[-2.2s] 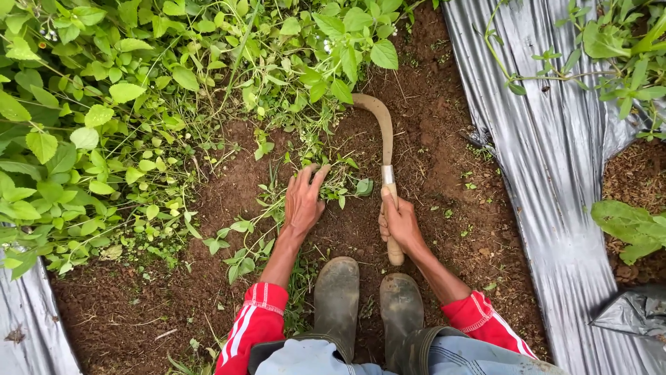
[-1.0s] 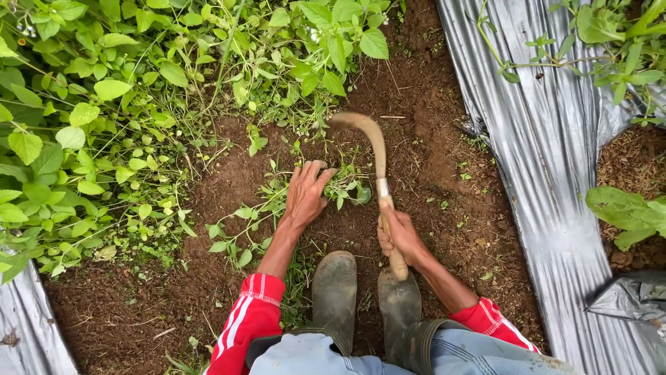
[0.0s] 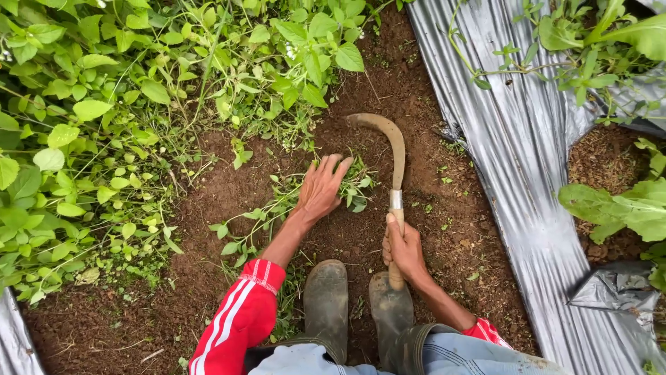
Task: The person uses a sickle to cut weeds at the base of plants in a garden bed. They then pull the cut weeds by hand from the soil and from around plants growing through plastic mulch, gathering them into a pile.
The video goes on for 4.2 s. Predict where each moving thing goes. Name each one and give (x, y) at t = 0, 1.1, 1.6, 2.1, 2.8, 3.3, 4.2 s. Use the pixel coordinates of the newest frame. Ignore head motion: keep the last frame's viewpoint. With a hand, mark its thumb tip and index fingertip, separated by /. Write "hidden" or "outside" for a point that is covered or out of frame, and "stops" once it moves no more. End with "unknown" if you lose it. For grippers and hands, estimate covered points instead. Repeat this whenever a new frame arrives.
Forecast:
sickle with wooden handle: (396, 197) (370, 188) stops
long trailing weed stem: (507, 71) (507, 71) (507, 71) (507, 71) (545, 80) (571, 117) (572, 139)
left hand: (326, 189)/(350, 160) (394, 195)/(401, 161) (451, 140)/(461, 133) (483, 104)/(499, 91) (506, 84)/(518, 74) (597, 111)/(576, 121) (547, 197)/(575, 185)
right hand: (391, 217)/(386, 236) (533, 167)/(542, 164) (546, 135)/(553, 129) (567, 89)/(584, 84) (582, 71)/(591, 63) (616, 64)/(625, 67) (665, 68)/(655, 96)

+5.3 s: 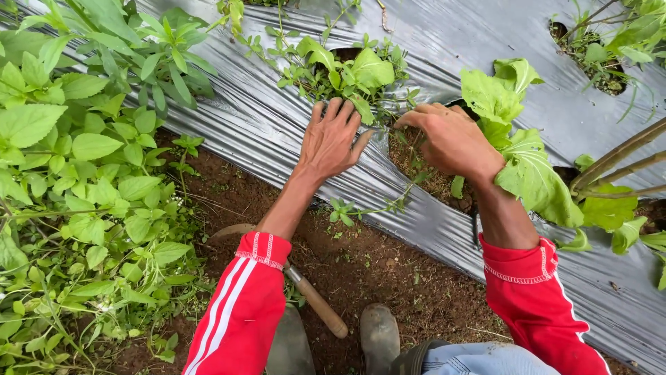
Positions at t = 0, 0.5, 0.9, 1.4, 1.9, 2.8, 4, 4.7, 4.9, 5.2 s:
handful of small-leaved weeds: (359, 83) (359, 83) (359, 83) (367, 83) (366, 87) (376, 76) (370, 82) (369, 80) (372, 79) (372, 74)
left hand: (372, 134)/(353, 123) (355, 122)/(354, 93) (351, 123)/(354, 107) (348, 126)/(352, 121) (346, 128)/(353, 123) (345, 129)/(349, 125) (346, 128)/(350, 121) stops
right hand: (439, 145)/(403, 128) (398, 183)/(383, 125) (372, 106)/(372, 102) (360, 99)/(370, 100) (366, 106)/(366, 105) (362, 115)/(368, 114) (366, 110)/(374, 106) (354, 107)/(368, 100) (356, 104)/(371, 102) (352, 103)/(365, 101)

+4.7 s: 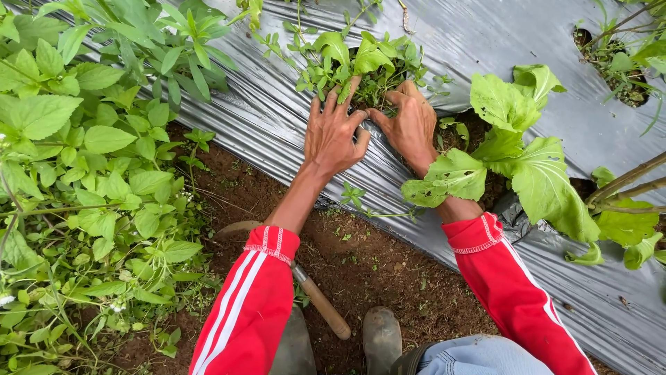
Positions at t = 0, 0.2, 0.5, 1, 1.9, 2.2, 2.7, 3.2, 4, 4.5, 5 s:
handful of small-leaved weeds: (385, 81) (389, 80) (389, 76) (385, 69) (415, 61) (435, 53) (438, 65) (375, 69) (372, 70) (384, 62) (424, 46)
left hand: (362, 130)/(366, 120) (362, 130)/(366, 121) (362, 130)/(365, 121) (362, 130)/(364, 119) (360, 130)/(364, 119) (366, 128)/(366, 118) (372, 125)/(364, 77) (365, 126)/(346, 73) (364, 129)/(342, 93) (368, 120)/(341, 73) (368, 119)/(339, 69)
right hand: (370, 108)/(386, 102) (372, 106)/(388, 104) (369, 104)/(382, 103) (373, 108)/(379, 101) (403, 75)/(415, 83) (429, 65)/(445, 65) (417, 82)/(424, 96) (371, 105)/(384, 101) (368, 106)/(377, 96) (381, 83)/(391, 87) (412, 55)/(420, 83)

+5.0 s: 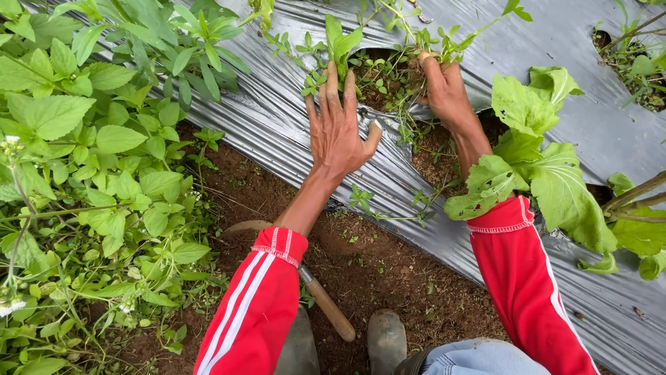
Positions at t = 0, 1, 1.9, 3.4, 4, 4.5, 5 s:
handful of small-leaved weeds: (437, 47) (400, 67) (419, 62) (421, 75) (467, 52) (455, 62) (405, 78)
left hand: (378, 121)/(349, 70) (377, 122)/(349, 72) (376, 124)/(360, 76) (377, 128)/(374, 115) (377, 128)/(372, 119) (379, 126)/(374, 80) (377, 124)/(365, 93)
right hand: (424, 56)/(432, 85) (407, 105)/(412, 108) (404, 86)/(423, 96) (397, 91)/(430, 99) (452, 57)/(483, 60) (444, 73)/(472, 65) (425, 98)/(422, 88)

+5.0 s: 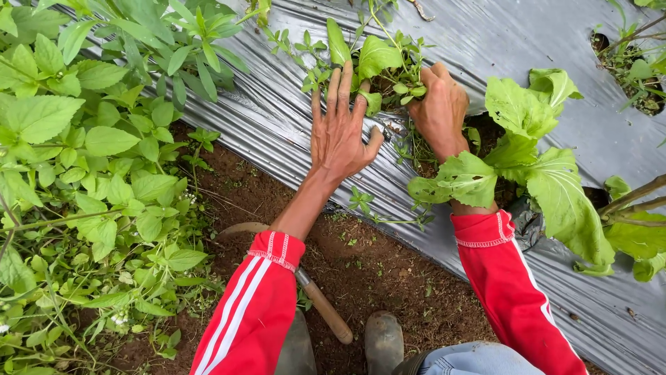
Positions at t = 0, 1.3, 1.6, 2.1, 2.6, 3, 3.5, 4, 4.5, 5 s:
handful of small-leaved weeds: (406, 78) (408, 72) (413, 75) (399, 83) (402, 79) (400, 87) (431, 62) (386, 87) (456, 59) (425, 133)
left hand: (379, 125)/(367, 93) (378, 125)/(365, 85) (380, 126)/(363, 104) (380, 126)/(363, 91) (380, 125)/(365, 98) (381, 130)/(372, 127) (379, 128)/(370, 120) stops
right hand: (427, 99)/(423, 89) (425, 92)/(418, 82) (408, 98)/(419, 88) (420, 116)/(417, 110) (421, 106)/(415, 95) (397, 116)/(413, 87) (426, 96)/(449, 65) (414, 104)/(401, 84) (435, 83)/(437, 70) (422, 157)/(431, 145)

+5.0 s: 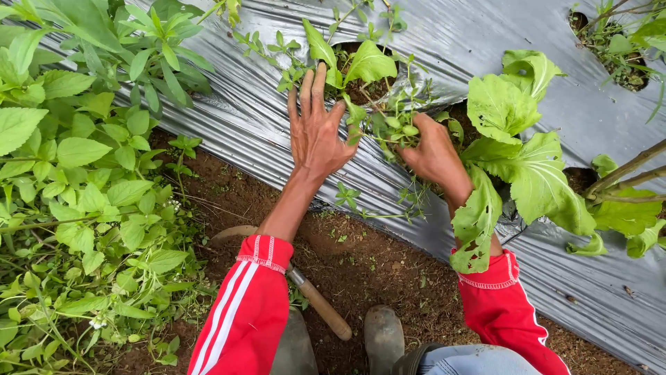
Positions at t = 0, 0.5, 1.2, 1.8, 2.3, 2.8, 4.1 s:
long trailing weed stem: (379, 216) (379, 216) (379, 216) (379, 216) (379, 216) (379, 216) (317, 192)
handful of small-leaved weeds: (398, 123) (417, 128) (223, 299) (264, 276) stops
left hand: (356, 121)/(343, 113) (353, 143)/(349, 113) (230, 312)/(219, 293) (262, 278)/(260, 273) (394, 201)/(396, 196) (439, 178)/(438, 163) (385, 172)/(385, 168)
right hand: (401, 148)/(409, 135) (414, 143)/(409, 128) (257, 291)/(247, 276) (304, 240)/(299, 233) (442, 177)/(447, 170) (471, 205)/(476, 198) (429, 206)/(434, 193)

